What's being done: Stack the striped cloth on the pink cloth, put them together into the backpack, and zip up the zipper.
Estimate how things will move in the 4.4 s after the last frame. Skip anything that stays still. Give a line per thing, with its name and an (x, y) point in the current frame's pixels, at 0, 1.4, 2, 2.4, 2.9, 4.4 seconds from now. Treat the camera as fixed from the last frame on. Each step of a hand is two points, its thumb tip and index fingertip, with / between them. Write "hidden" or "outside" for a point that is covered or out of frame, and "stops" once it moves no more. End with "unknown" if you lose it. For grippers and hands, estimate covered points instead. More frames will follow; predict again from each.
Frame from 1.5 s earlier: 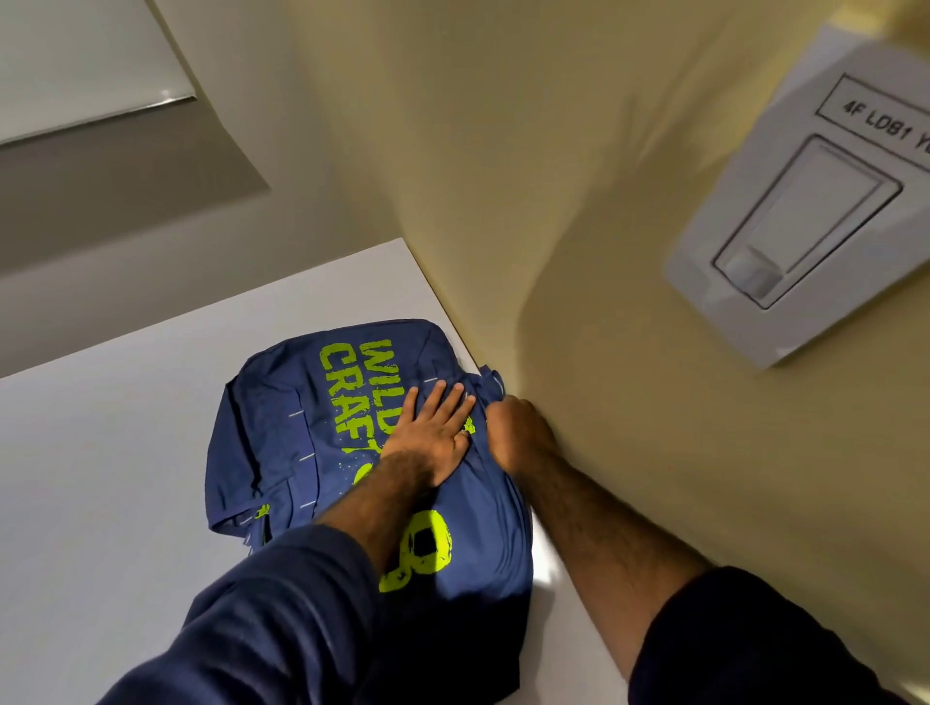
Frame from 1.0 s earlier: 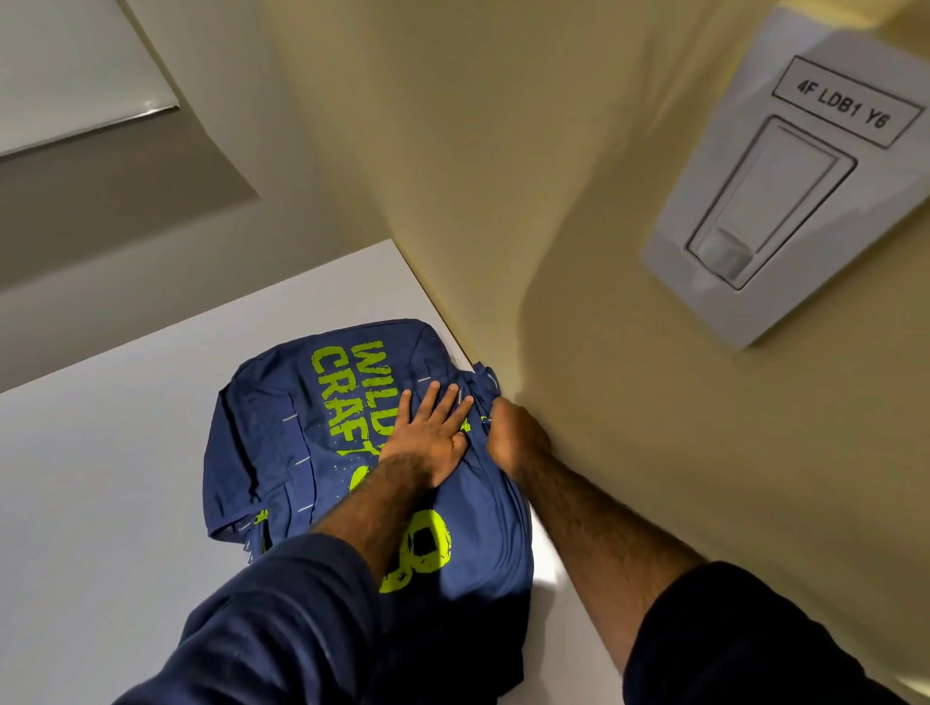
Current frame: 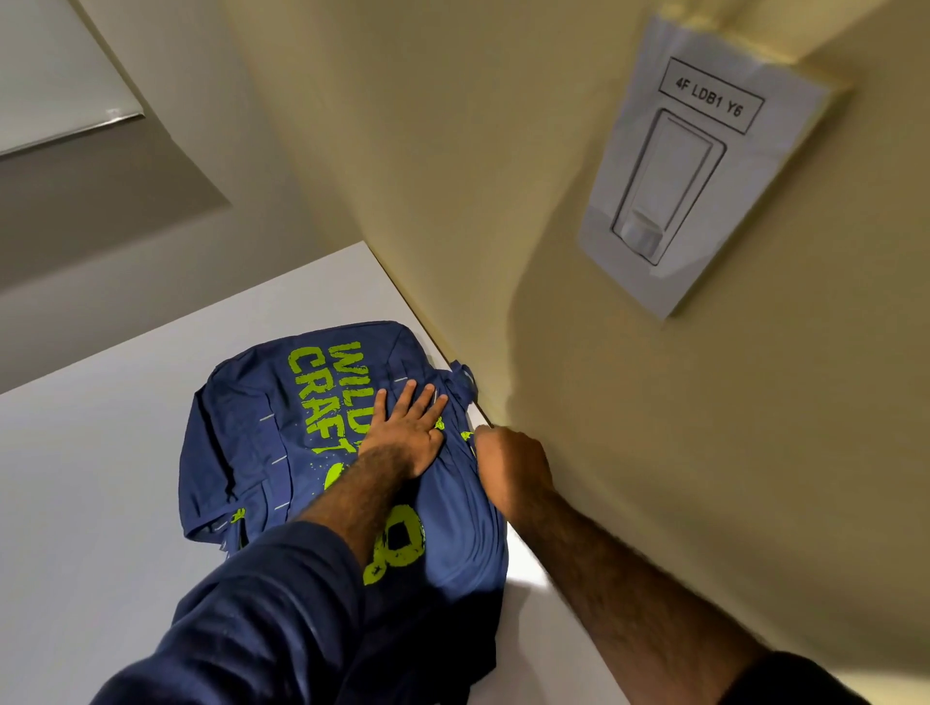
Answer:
navy backpack with green lettering: (349, 487) (363, 511) (351, 529) (344, 534) (329, 559) (349, 538)
left hand: (438, 423)/(442, 388) (476, 461)/(505, 439) (489, 520)/(499, 526) (501, 527)/(512, 520) outside (188, 553)/(188, 548)
right hand: (493, 440)/(486, 438) (535, 576)/(529, 571) (497, 653)/(490, 650) outside outside/(363, 619) (384, 659)/(374, 572)

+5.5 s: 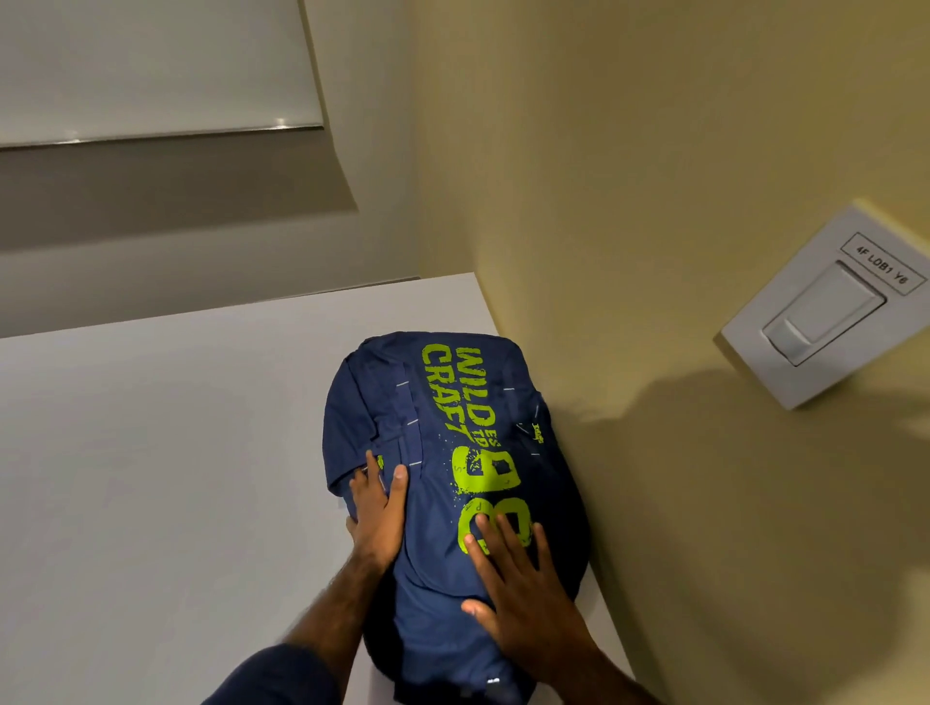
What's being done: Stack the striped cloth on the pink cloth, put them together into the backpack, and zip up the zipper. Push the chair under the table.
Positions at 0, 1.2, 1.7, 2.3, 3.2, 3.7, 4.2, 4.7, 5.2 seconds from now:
left hand: (401, 466)/(368, 452) outside/(39, 558) outside unknown
right hand: (469, 610)/(477, 540) (198, 630)/(299, 536) outside outside unknown

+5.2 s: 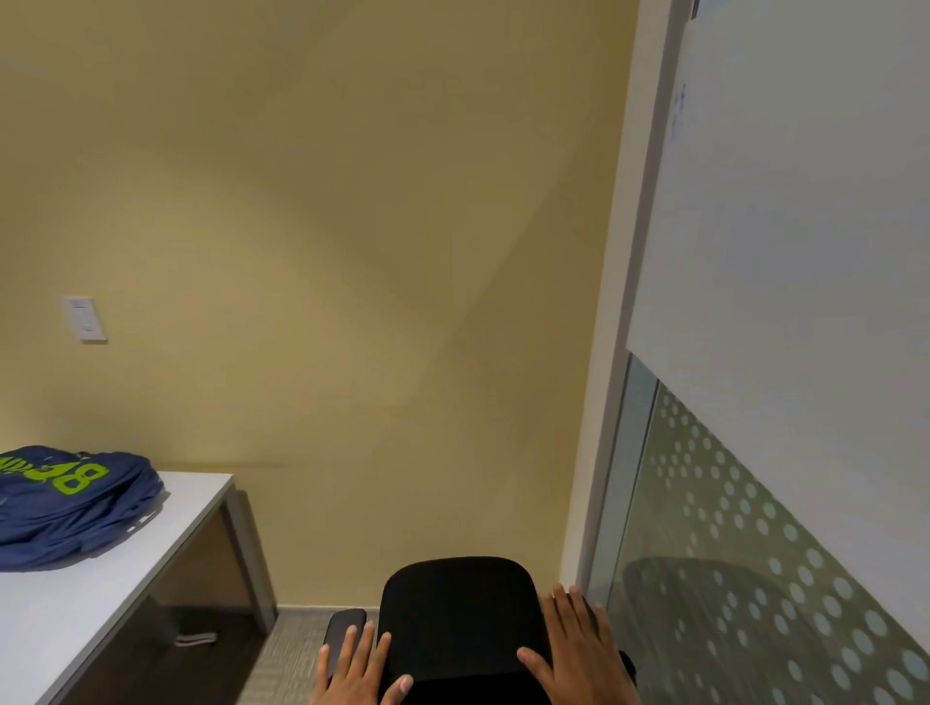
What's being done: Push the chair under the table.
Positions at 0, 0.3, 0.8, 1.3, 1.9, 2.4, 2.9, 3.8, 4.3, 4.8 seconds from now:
black office chair: (465, 647) (465, 647) (476, 674) (470, 687) outside outside outside outside (165, 685) (186, 613)
left hand: (418, 654)/(401, 670) (425, 646)/(387, 602) (426, 657)/(389, 620) (425, 669)/(381, 645) outside outside outside outside outside (103, 644)/(11, 680)
right hand: (512, 645)/(544, 631) (543, 641)/(572, 595) (547, 644)/(567, 612) (546, 655)/(559, 634) (524, 676)/(543, 667) (473, 689)/(493, 668) (406, 678)/(428, 624) (296, 625)/(320, 580) (247, 591)/(269, 553) (231, 536)/(237, 508)

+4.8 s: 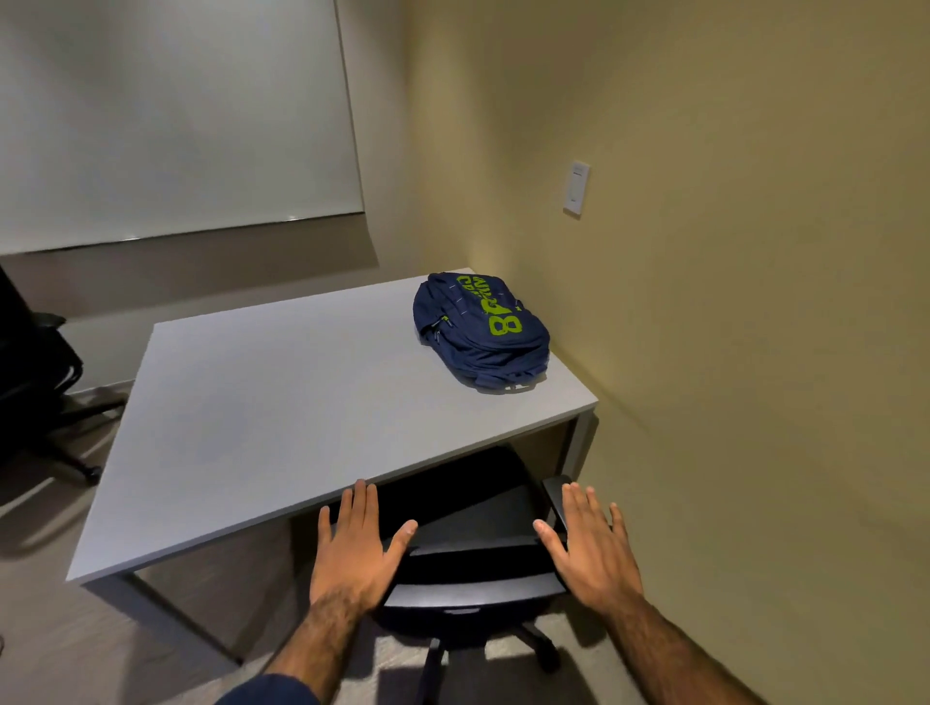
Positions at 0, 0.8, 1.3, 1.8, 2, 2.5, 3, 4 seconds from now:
black office chair: (468, 552) (480, 505) (465, 490) (478, 470) (481, 466) (483, 461) (483, 463) (471, 456)
left hand: (408, 521)/(367, 483) (427, 473)/(381, 448) (415, 453)/(371, 431) (421, 441)/(375, 424) (425, 435)/(377, 421) (426, 428)/(379, 414) (424, 425)/(377, 413) (415, 413)/(370, 403)
right hand: (542, 519)/(570, 481) (541, 457)/(557, 428) (526, 438)/(540, 416) (528, 418)/(539, 399) (529, 412)/(538, 394) (526, 404)/(534, 386) (524, 402)/(532, 385) (512, 394)/(523, 379)

